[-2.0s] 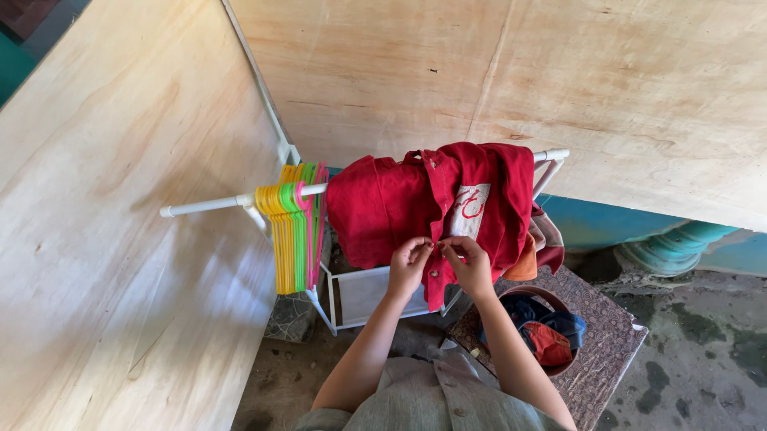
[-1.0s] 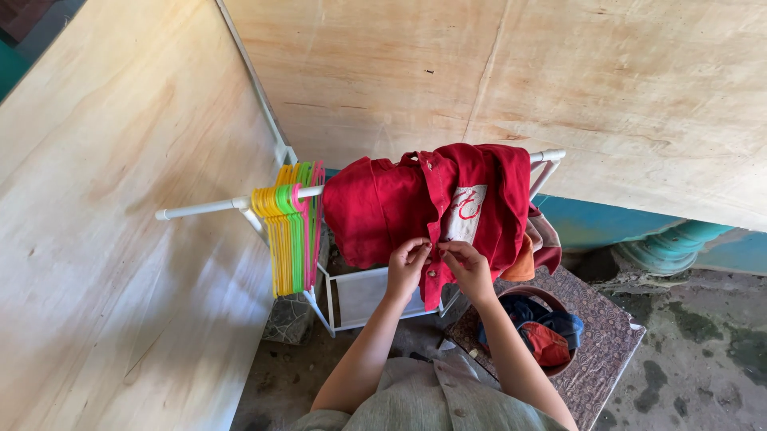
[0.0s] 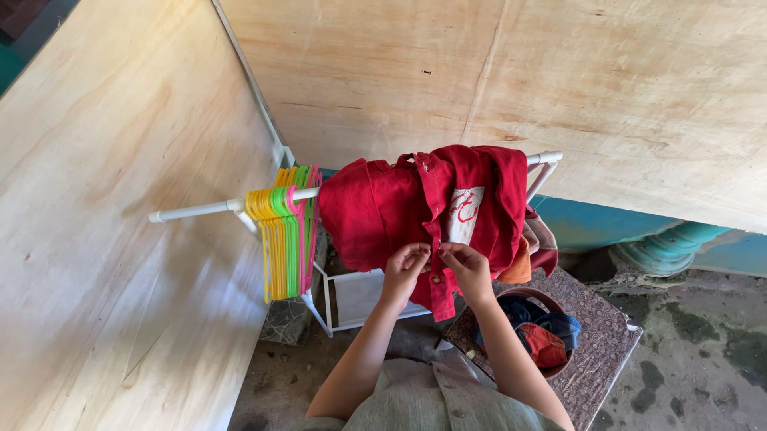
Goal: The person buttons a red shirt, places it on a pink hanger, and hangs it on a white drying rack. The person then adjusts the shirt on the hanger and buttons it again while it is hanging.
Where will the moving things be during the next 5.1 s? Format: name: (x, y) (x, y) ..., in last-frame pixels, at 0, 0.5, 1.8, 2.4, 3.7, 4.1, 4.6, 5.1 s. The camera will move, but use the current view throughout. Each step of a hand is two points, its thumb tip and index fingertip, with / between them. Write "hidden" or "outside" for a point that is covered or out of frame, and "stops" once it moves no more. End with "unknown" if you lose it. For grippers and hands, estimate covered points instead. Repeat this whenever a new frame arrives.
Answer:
left hand: (429, 252)/(430, 248) (438, 264)/(435, 256) (438, 244)/(440, 241) (445, 252)/(443, 243) (437, 253)/(439, 246) (433, 251)/(436, 243) (419, 234)/(424, 227) (409, 165)/(411, 161)
right hand: (439, 252)/(440, 246) (449, 232)/(451, 229) (447, 253)/(449, 247) (448, 253)/(450, 249) (451, 252)/(450, 246) (461, 244)/(458, 241) (457, 229)/(456, 223) (444, 164)/(447, 159)

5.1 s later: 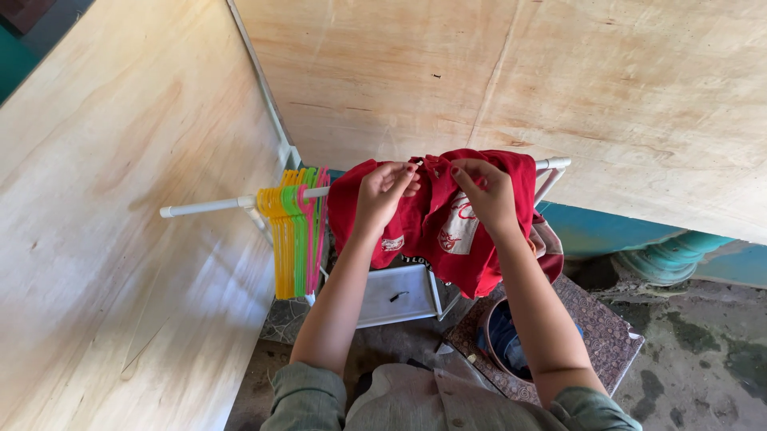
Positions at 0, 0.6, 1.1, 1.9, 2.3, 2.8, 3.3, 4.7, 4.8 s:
red button-up shirt with white patches: (433, 215) (434, 210) (437, 210) (440, 206) (442, 209) (444, 207) (444, 209) (447, 218) (448, 221)
left hand: (413, 172)/(415, 167) (411, 149)/(411, 147) (417, 157)/(411, 154) (413, 147)/(410, 132) (411, 145)/(407, 130) (410, 136)/(402, 123) (409, 131)/(409, 122) (393, 181)/(391, 170) (388, 189)/(390, 179)
right hand: (449, 172)/(452, 166) (434, 148)/(435, 146) (436, 150)/(435, 150) (436, 152)/(435, 152) (437, 152)/(436, 159) (440, 152)/(440, 159) (449, 142)/(447, 147) (491, 182)/(484, 179) (489, 187)/(483, 184)

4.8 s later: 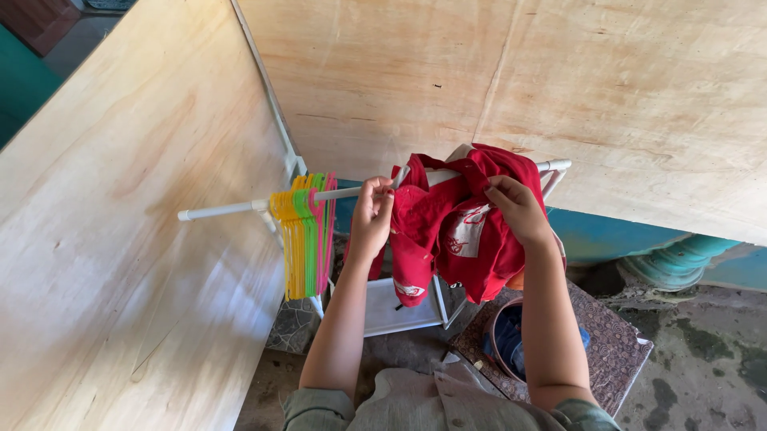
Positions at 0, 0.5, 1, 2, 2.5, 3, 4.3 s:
red button-up shirt with white patches: (448, 223) (452, 226) (436, 241) (380, 286) (369, 285) (347, 283) (393, 270)
left hand: (389, 193)/(391, 183) (373, 231)/(376, 221) (360, 247)/(362, 236) (324, 248)/(323, 240) (320, 256)/(321, 246) (303, 254)/(305, 247) (347, 243)/(345, 223)
right hand: (486, 189)/(481, 186) (495, 219)/(488, 213) (482, 247)/(488, 216) (392, 278)/(381, 269) (388, 276)/(381, 269) (368, 258)/(361, 251) (443, 225)/(445, 219)

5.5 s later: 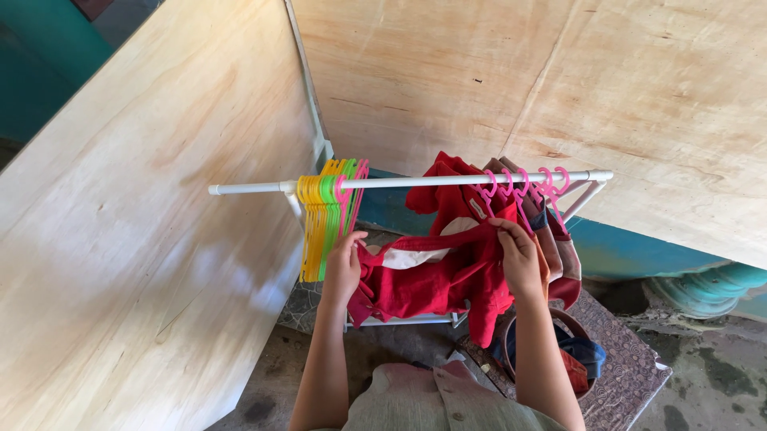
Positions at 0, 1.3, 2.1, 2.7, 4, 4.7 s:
red button-up shirt with white patches: (425, 278) (418, 280) (402, 294) (405, 291) (360, 294) (357, 301)
left hand: (355, 247)/(368, 235) (349, 244)/(351, 242) (377, 261)/(375, 253) (398, 263)/(399, 252) (356, 262)/(358, 261) (348, 270)/(350, 268)
right hand: (502, 234)/(493, 223) (479, 241)/(480, 236) (426, 244)/(420, 247) (425, 253)/(417, 257) (376, 223)/(374, 223) (336, 219)/(336, 217)

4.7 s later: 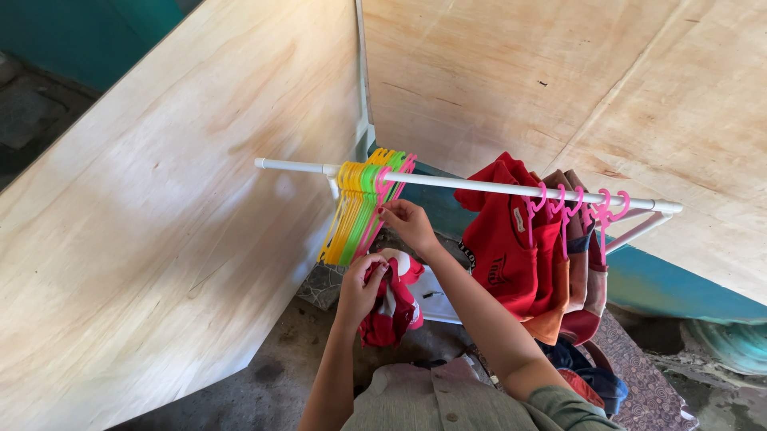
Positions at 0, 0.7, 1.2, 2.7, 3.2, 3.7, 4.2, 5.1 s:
red button-up shirt with white patches: (391, 299) (388, 305) (398, 309) (448, 293) (448, 285) (452, 272) (460, 267) (469, 273)
pink plastic hanger: (391, 201) (396, 199) (426, 198) (525, 260) (537, 268) (551, 283) (541, 290) (518, 272)
left hand: (386, 266)/(389, 265) (383, 268)/(385, 267) (398, 269)/(400, 268) (466, 242)/(468, 240) (483, 225)/(478, 218) (471, 212)/(470, 203) (476, 210)/(480, 199) (494, 237)/(510, 219)
right hand: (380, 212)/(379, 210) (387, 207)/(387, 206) (421, 202)/(419, 200) (518, 260)/(510, 255) (553, 278)/(540, 271) (578, 293)/(564, 287) (564, 300)/(553, 290) (525, 281)/(518, 274)

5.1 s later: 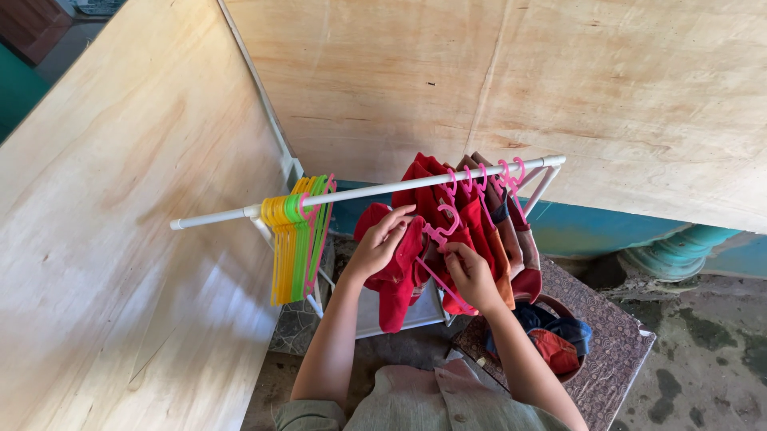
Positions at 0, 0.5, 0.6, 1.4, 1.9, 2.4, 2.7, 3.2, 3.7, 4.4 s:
red button-up shirt with white patches: (393, 266) (392, 275) (391, 275) (386, 276) (385, 283) (382, 278) (380, 274) (378, 278) (379, 283) (400, 283)
pink plastic hanger: (434, 251) (430, 252) (429, 252) (419, 253) (418, 241) (420, 235) (416, 232) (413, 230) (400, 230) (385, 241)
left hand: (405, 227)/(414, 206) (397, 226)/(408, 199) (396, 228)/(407, 200) (405, 232)/(406, 215) (397, 223)/(405, 214) (396, 214)/(405, 206) (392, 213)/(399, 205) (387, 211)/(397, 203) (371, 212)/(379, 202) (362, 225)/(370, 215)
right hand: (447, 258)/(440, 253) (446, 255)/(438, 251) (448, 255)/(438, 253) (438, 255)/(425, 252) (502, 239)/(480, 235) (453, 272)/(442, 270) (427, 278)/(422, 269) (405, 279)/(410, 262) (419, 270)/(417, 268) (466, 240)/(461, 242)

